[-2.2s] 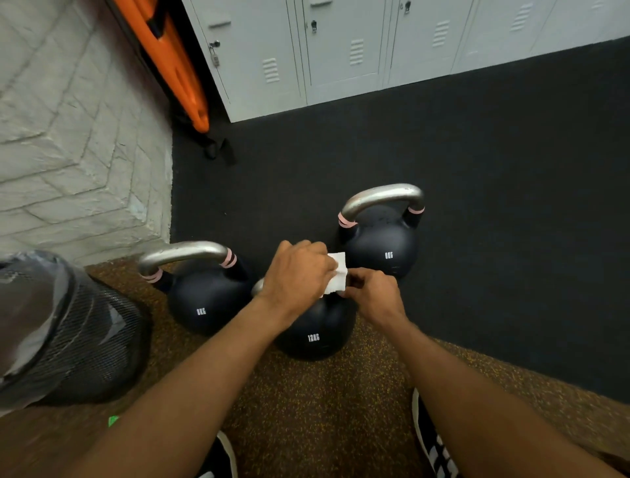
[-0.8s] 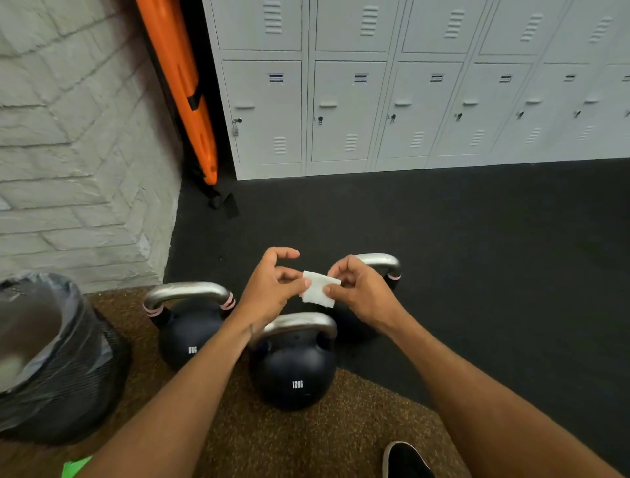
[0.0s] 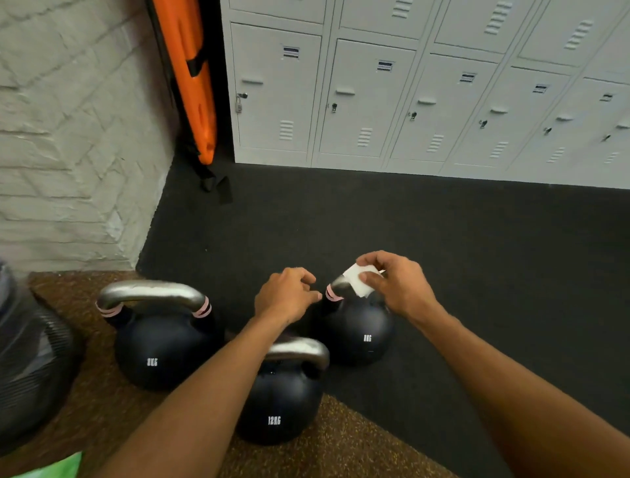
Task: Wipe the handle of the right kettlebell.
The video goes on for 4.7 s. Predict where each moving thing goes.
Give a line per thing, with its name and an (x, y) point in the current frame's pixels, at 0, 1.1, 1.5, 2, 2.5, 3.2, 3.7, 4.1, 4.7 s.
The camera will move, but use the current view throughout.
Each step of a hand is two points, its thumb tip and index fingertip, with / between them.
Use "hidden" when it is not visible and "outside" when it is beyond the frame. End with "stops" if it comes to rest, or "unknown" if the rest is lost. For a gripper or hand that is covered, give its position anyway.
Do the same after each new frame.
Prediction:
small white wipe: (359, 279) (337, 281) (341, 275) (343, 281) (353, 276) (340, 279) (336, 282) (342, 277) (344, 284)
left hand: (321, 292)/(315, 279) (316, 313)/(328, 276) (317, 314)/(327, 275) (344, 321)/(333, 285) (345, 323)/(333, 286) (344, 322)/(333, 285) (339, 321)/(333, 288) stops
right hand: (361, 275)/(357, 264) (354, 296)/(352, 284) (360, 301)/(349, 281) (351, 305)/(352, 277) (360, 298)/(356, 269) (346, 294)/(343, 268) (332, 281)/(341, 285) (347, 265)/(352, 274) (348, 287)/(350, 289)

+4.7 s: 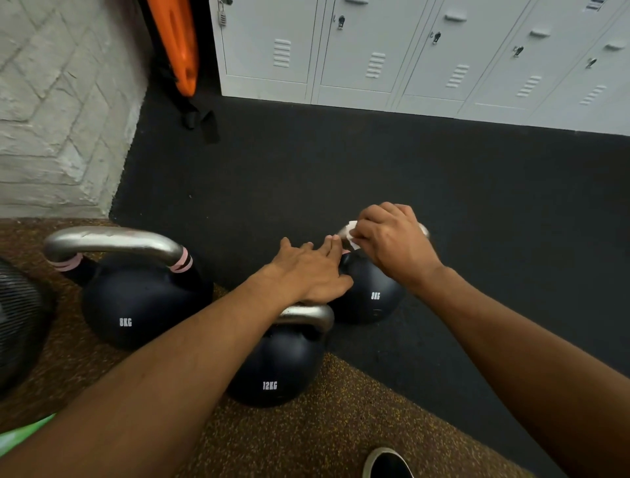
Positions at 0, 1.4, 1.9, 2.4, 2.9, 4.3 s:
small white wipe: (352, 234) (363, 234) (362, 223) (368, 225) (377, 226) (376, 229)
left hand: (345, 275)/(338, 235) (352, 275)/(341, 234) (358, 265)/(341, 230) (362, 268)/(349, 224) (364, 267)/(347, 223) (363, 244)/(350, 229)
right hand: (357, 237)/(359, 240) (369, 232)/(366, 239) (370, 210)/(357, 215) (373, 213)/(361, 217) (384, 218)/(372, 219) (380, 231)/(374, 227)

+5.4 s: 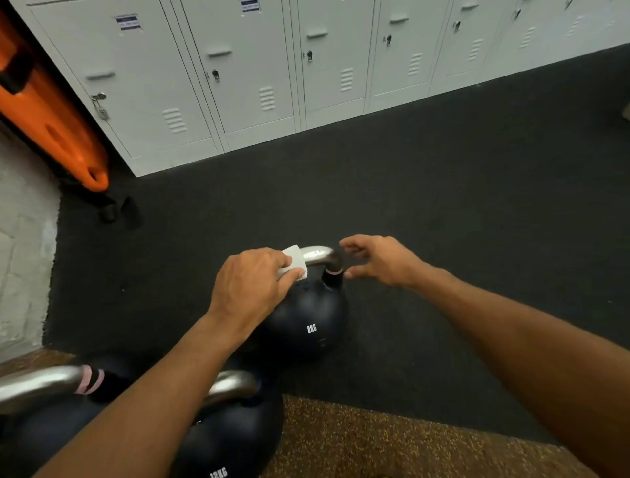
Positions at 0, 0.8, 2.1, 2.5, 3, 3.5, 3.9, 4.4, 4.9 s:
small white wipe: (294, 261) (299, 263) (317, 253) (317, 255) (316, 257) (323, 248) (328, 250) (335, 251) (340, 255)
left hand: (298, 263)/(288, 264) (289, 270)/(292, 250) (311, 240)/(314, 247) (305, 257)/(307, 247) (311, 249)/(312, 250) (320, 245)/(332, 244) (329, 241)/(339, 245) (333, 242)/(344, 249) (335, 246)/(336, 260)
right hand: (344, 277)/(343, 244) (327, 266)/(325, 243) (335, 264)/(326, 241) (335, 264)/(326, 241) (328, 269)/(331, 245) (327, 272)/(348, 236) (326, 271)/(343, 239) stops

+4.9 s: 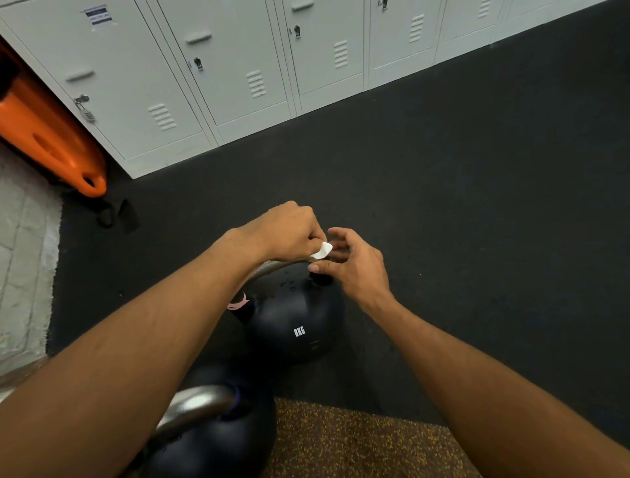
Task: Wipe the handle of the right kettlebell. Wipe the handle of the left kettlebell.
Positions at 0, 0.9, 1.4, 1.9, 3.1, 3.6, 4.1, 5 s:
small white wipe: (323, 250) (334, 254) (321, 256) (326, 249) (301, 250) (289, 240) (231, 227) outside
left hand: (316, 240)/(320, 255) (329, 252)/(316, 255) (320, 254)/(310, 250) (324, 238)/(316, 245) (294, 253)/(293, 247) (288, 229)/(291, 226) (226, 208)/(235, 221) outside
right hand: (310, 269)/(329, 231) (313, 277)/(335, 227) (313, 270)/(323, 236) (314, 268)/(323, 242) (314, 269)/(316, 246) (304, 270)/(312, 240) (234, 226)/(252, 214) outside

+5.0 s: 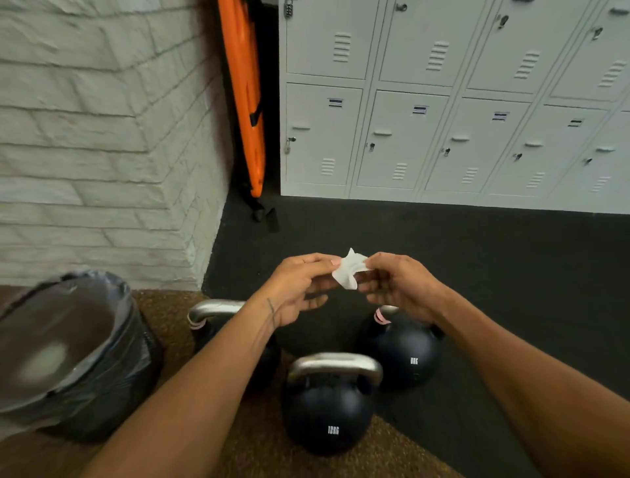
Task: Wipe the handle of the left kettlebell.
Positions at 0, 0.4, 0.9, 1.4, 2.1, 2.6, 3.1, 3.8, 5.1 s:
small white wipe: (349, 269) (303, 276) (274, 274) (250, 277) (266, 285) (257, 312) (262, 313) (262, 319) (254, 320)
left hand: (341, 263)/(345, 264) (275, 265)/(283, 268) (248, 263)/(255, 261) (238, 280)/(231, 264) (245, 309)/(240, 273) (222, 311)/(221, 292) stops
right hand: (363, 265)/(355, 269) (318, 272)/(314, 273) (283, 283)/(284, 269) (268, 284)/(276, 269) (268, 286)/(267, 285) (261, 306)/(256, 317) (262, 306)/(262, 308) (265, 313)/(270, 312) (257, 316)/(260, 315)

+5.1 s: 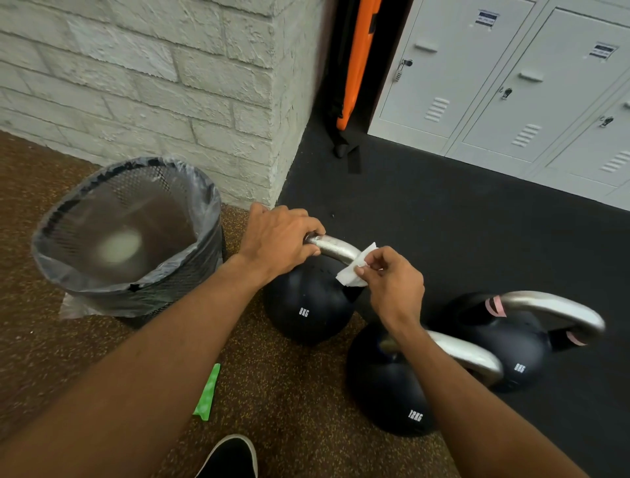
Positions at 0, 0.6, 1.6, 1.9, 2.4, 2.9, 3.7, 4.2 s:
small white wipe: (356, 268) (362, 262) (352, 246) (337, 244) (333, 252) (347, 260) (325, 254) (335, 243)
right hand: (360, 264)/(366, 264) (368, 250)/(362, 251) (352, 240)/(346, 244) (331, 230)/(330, 232) (327, 240)/(329, 240) (349, 260)/(350, 258) (332, 262)/(331, 262) (336, 230)/(330, 234)

